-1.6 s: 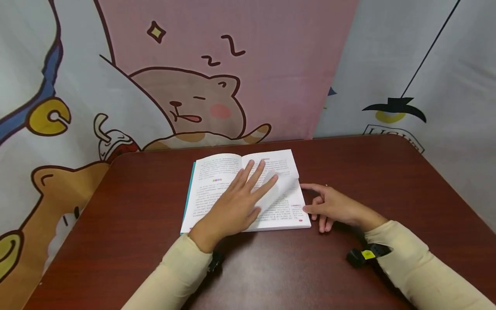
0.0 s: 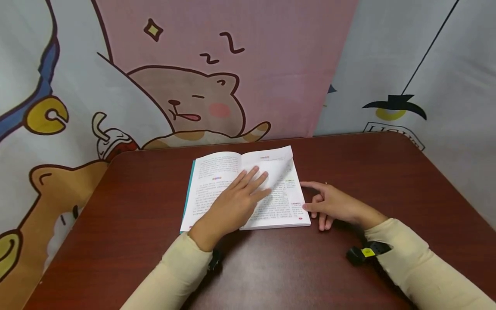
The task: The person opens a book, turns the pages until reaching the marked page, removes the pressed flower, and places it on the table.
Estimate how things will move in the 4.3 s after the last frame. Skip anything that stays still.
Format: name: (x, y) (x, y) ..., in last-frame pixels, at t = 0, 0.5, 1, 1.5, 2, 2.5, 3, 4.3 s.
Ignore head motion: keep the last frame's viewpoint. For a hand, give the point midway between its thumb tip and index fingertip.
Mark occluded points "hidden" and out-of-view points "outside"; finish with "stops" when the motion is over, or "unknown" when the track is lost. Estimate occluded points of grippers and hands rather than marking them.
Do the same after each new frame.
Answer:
left hand: (268, 197) (266, 199) (265, 198) (260, 195) (257, 195) (254, 195) (252, 197) unknown

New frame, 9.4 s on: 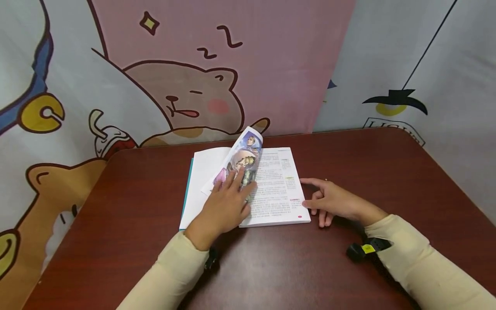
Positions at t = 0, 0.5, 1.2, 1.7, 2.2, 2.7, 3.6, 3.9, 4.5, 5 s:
left hand: (257, 194) (253, 194) (260, 198) (271, 212) (271, 211) (270, 210) (271, 198) (272, 192) (273, 196) (272, 200)

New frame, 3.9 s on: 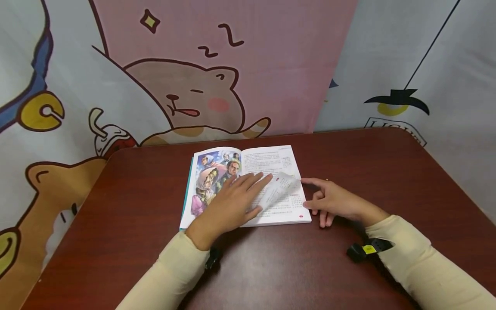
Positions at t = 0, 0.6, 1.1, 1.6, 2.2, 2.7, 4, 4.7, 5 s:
left hand: (272, 192) (274, 196) (273, 200) (270, 199) (265, 198) (261, 194) (252, 193) (271, 208) (271, 209)

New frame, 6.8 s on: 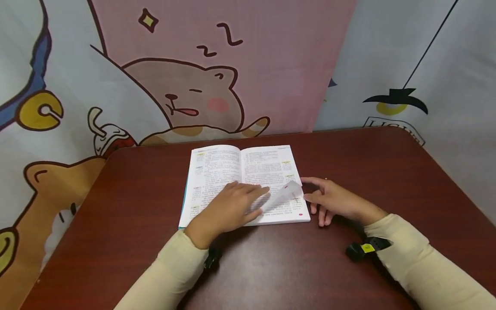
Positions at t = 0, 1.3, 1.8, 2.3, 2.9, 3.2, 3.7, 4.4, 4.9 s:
left hand: (271, 201) (267, 198) (268, 199) (266, 199) (265, 198) (263, 197) (262, 195) (260, 194) (258, 192)

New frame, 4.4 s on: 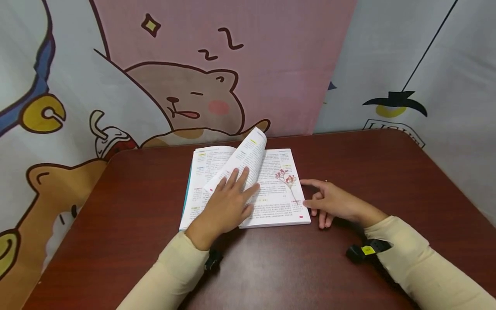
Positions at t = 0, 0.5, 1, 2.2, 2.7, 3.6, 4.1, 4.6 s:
right hand: (306, 193) (306, 194) (306, 193) (306, 193) (306, 193) (307, 191) (306, 181) (304, 181)

